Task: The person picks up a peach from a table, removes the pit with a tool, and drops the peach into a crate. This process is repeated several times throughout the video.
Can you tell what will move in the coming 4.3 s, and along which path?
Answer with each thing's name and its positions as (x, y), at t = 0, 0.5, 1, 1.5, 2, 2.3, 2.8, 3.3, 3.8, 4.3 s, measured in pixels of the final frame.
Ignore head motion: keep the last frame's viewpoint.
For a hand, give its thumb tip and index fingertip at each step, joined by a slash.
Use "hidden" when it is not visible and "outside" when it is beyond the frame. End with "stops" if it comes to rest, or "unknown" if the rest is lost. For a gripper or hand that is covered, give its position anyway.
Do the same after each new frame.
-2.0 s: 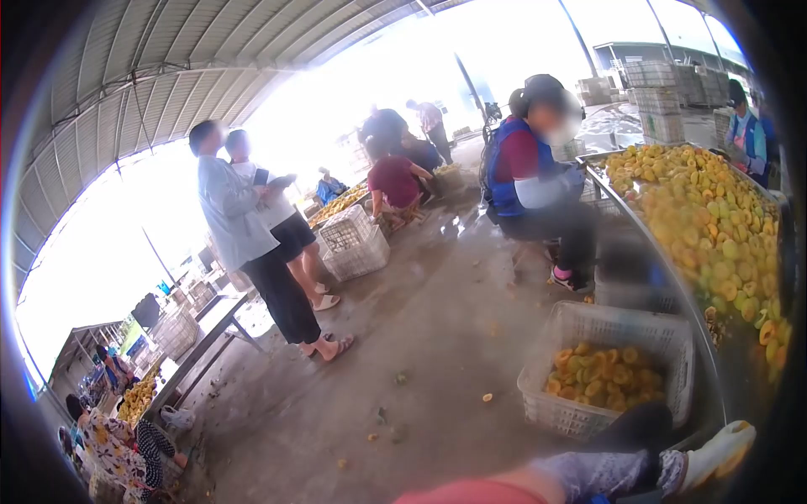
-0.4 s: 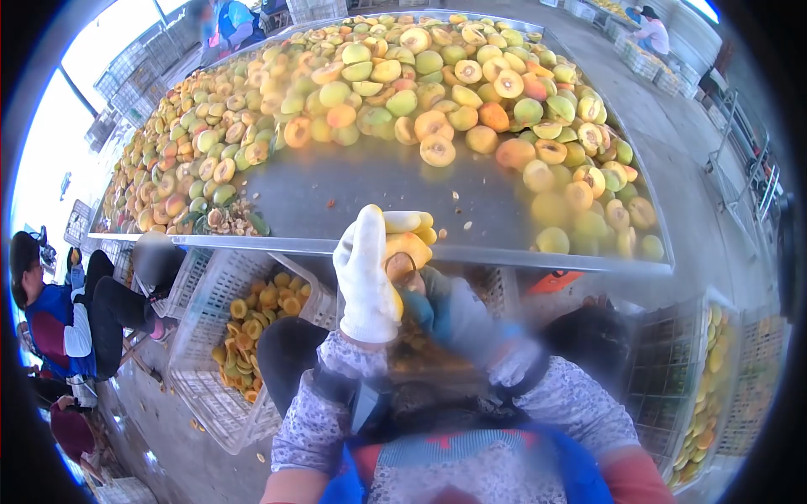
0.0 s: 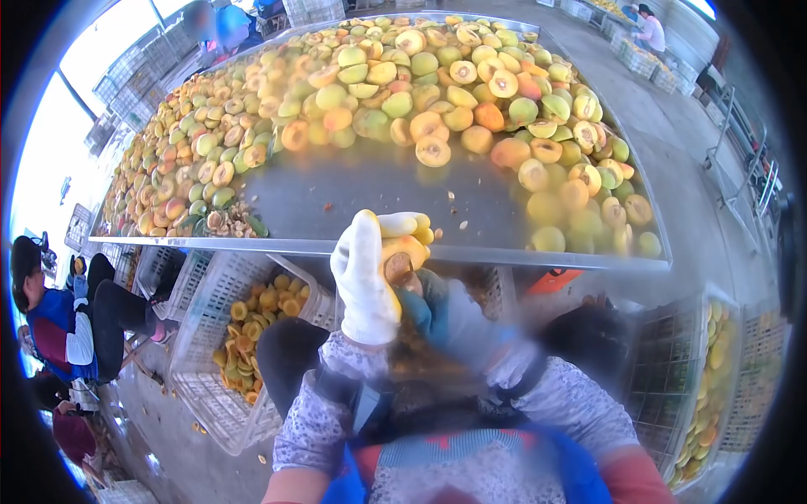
metal pitting tool: (410, 276) (402, 287) hidden hidden hidden (464, 225) (413, 234) (408, 252) (392, 267) hidden
peach half: (402, 256) (416, 268) (362, 274) (206, 214) hidden hidden hidden hidden hidden hidden
peach half: (432, 151) (432, 151) (432, 151) (432, 151) (462, 170) (449, 203) (397, 213) (407, 226) (402, 244) hidden
left hand: (358, 217)/(405, 223) (397, 215)/(432, 247) (324, 224)/(362, 236) (228, 204)/(225, 195) (468, 174)/(456, 150) (440, 174)/(447, 163) (363, 177)/(396, 172) (372, 181)/(405, 193) (369, 177)/(394, 206) (265, 151)/(253, 135)
right hand: (397, 301)/(397, 288) (409, 330)/(412, 350) (427, 344)/(442, 336) (445, 299)/(451, 283) (480, 259)/(489, 250) (460, 236)/(466, 236) (407, 249)/(421, 242) (400, 265)/(397, 268) (401, 290)/(405, 328) (445, 311)/(453, 299)

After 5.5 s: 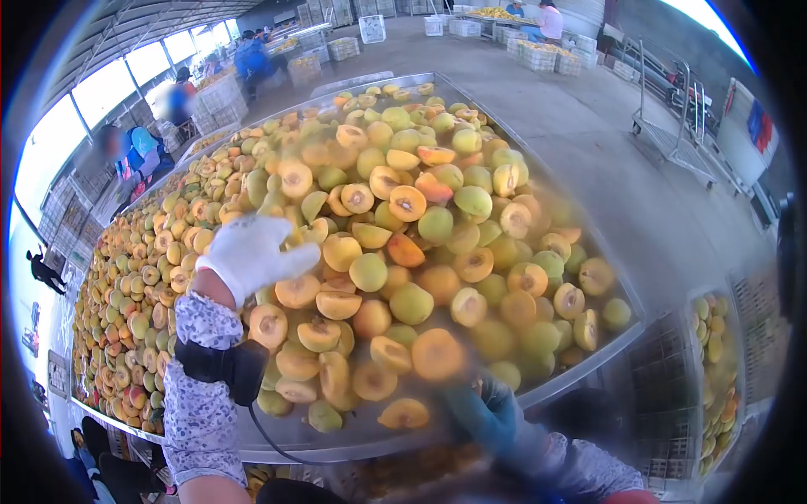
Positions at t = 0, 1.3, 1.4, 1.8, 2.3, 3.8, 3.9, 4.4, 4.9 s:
metal pitting tool: hidden (428, 430) (409, 436) (406, 446) (350, 453) (356, 489) (355, 480) (361, 503) hidden
peach half: hidden (283, 424) (289, 417) (361, 480) (325, 477) (355, 497) outside outside outside
left hand: (313, 255)/(288, 236) (296, 427)/(266, 400) (303, 422)/(279, 398) (380, 488)/(344, 447) (319, 473)/(286, 437) (325, 477)/(370, 481) (320, 482)/(370, 492) (297, 475)/(349, 497) (213, 490)/(247, 490)
right hand: (451, 392)/(443, 396) (412, 456)/(404, 454) (400, 464)/(394, 456) (388, 472)/(380, 469) (367, 473)/(355, 458) (360, 503)/(347, 494) outside/(356, 496) outside (410, 503)/(422, 486)

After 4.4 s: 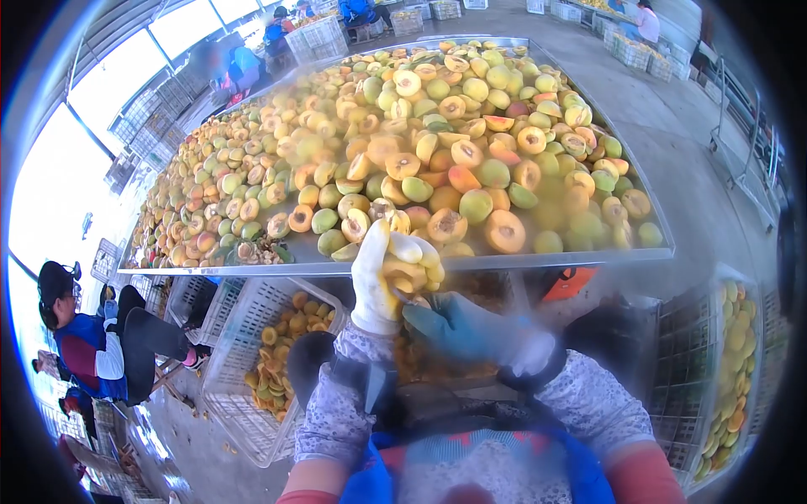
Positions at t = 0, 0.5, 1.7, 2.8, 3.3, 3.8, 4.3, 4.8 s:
metal pitting tool: (407, 297) hidden hidden (413, 279) (411, 279) (404, 283) (401, 292) (402, 299)
peach half: (403, 277) (329, 272) hidden hidden hidden hidden hidden hidden
peach half: hidden hidden (408, 241) (400, 264) (407, 256) (393, 269) (394, 274) (399, 281)
left hand: (374, 223)/(408, 258) (287, 230)/(318, 239) (398, 230)/(403, 204) (413, 246)/(399, 222) (395, 250)/(400, 216) (382, 243)/(388, 214) (368, 247)/(383, 216) (372, 233)/(411, 254)
right hand: (409, 312)/(410, 330) (445, 332)/(459, 325) (414, 270)/(424, 249) (406, 292)/(417, 281) (402, 291)/(388, 300) (406, 296)/(415, 287) (396, 300)/(393, 298) (397, 310)/(390, 313)

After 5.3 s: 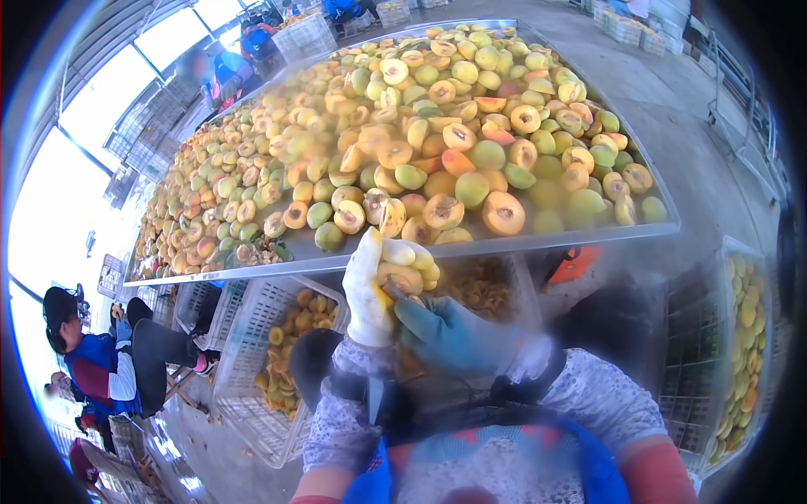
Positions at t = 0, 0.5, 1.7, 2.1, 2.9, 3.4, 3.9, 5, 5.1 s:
metal pitting tool: (397, 294) (415, 307) (446, 294) (432, 289) (398, 274) (395, 289) (389, 295) (433, 326) (430, 322)
peach half: (400, 280) (414, 288) (275, 305) hidden hidden hidden hidden hidden hidden
peach half: (329, 236) (329, 236) (329, 236) (326, 232) (377, 260) (391, 270) (385, 279) (341, 273) (295, 291)
left hand: (363, 237)/(397, 257) (388, 247)/(420, 266) (241, 270)/(260, 262) (343, 238)/(312, 223) (338, 233)/(378, 223) (376, 250)/(385, 240) (344, 244)/(389, 250) (302, 236)/(334, 232) (258, 260)/(289, 244)
right hand: (399, 311)/(403, 345) (409, 318)/(414, 335) (449, 309)/(464, 304) (453, 297)/(464, 290) (398, 294)/(406, 272) (394, 303)/(396, 300) (387, 309)/(382, 320) (430, 336)/(442, 329) (441, 315)/(451, 310)

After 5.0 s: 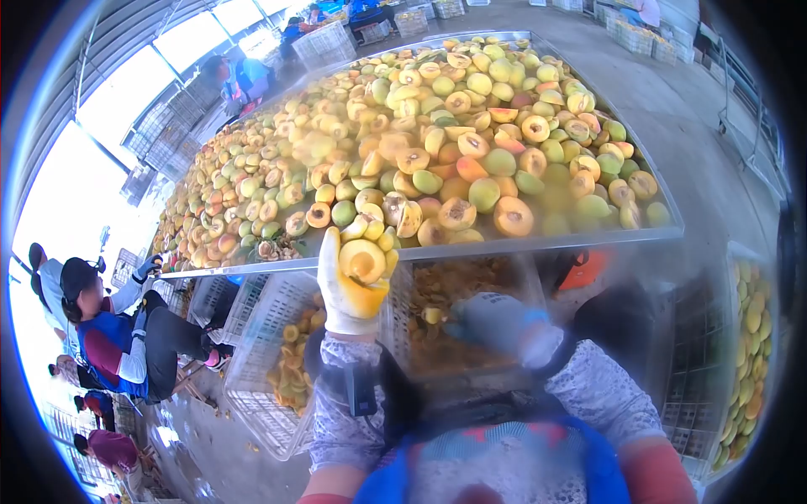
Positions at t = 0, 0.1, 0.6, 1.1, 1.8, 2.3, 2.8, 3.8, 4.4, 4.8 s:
metal pitting tool: (444, 320) (442, 316) (430, 290) (415, 261) (410, 285) (413, 283) (412, 294) (410, 297) (413, 303) (405, 310)
peach half: (362, 262) (318, 277) hidden hidden hidden hidden hidden hidden hidden hidden
peach half: (371, 214) (371, 214) (374, 212) (399, 245) (405, 268) (404, 271) (410, 277) (405, 282) (407, 291) (415, 305)
left hand: (327, 229)/(356, 227) (284, 249)/(314, 237) (381, 217)/(361, 203) (403, 253)/(376, 218) (383, 244)/(406, 245) (393, 254)/(395, 240) (380, 247)/(411, 249) (368, 251)/(403, 255) (379, 251)/(414, 262) (388, 261)/(412, 296)
right hand: (441, 329)/(453, 324) (452, 309)/(462, 306) (449, 302)/(460, 293) (414, 273)/(424, 267) (405, 294)/(414, 285) (409, 296)/(420, 284) (404, 303)/(408, 297) (414, 309)/(424, 306) (408, 310)/(411, 340) (414, 326)/(424, 360)

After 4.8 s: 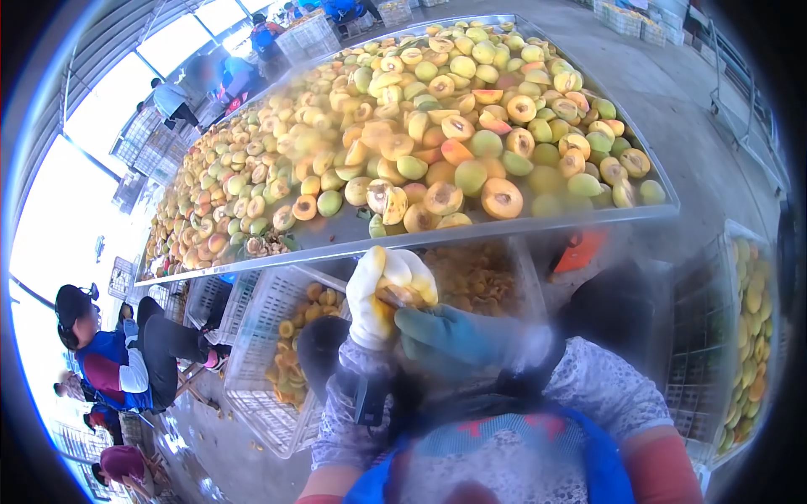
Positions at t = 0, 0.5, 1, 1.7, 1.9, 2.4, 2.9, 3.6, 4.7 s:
metal pitting tool: (392, 299) (386, 288) (381, 283) (373, 276) (391, 306) (399, 273) (407, 238) (396, 251) (391, 272)
peach half: (398, 294) (390, 287) (237, 309) (366, 263) (322, 282) hidden hidden hidden hidden
peach half: (330, 203) (330, 203) (330, 203) (330, 203) (330, 203) (329, 187) (337, 198) (377, 233) (381, 253)
left hand: (369, 249)/(397, 284) (356, 239)/(381, 272) (201, 289)/(222, 277) (338, 242)/(355, 213) (295, 253)/(294, 232) (345, 198)/(323, 183) (329, 200)/(327, 178) (382, 220)/(375, 205) (349, 215)/(382, 207)
right hand: (402, 316)/(415, 350) (398, 308)/(407, 347) (451, 271)/(460, 269) (361, 296)/(364, 264) (394, 313)/(401, 297) (420, 297)/(425, 278) (399, 253)/(409, 245) (390, 265)/(403, 252) (386, 279)/(384, 293)

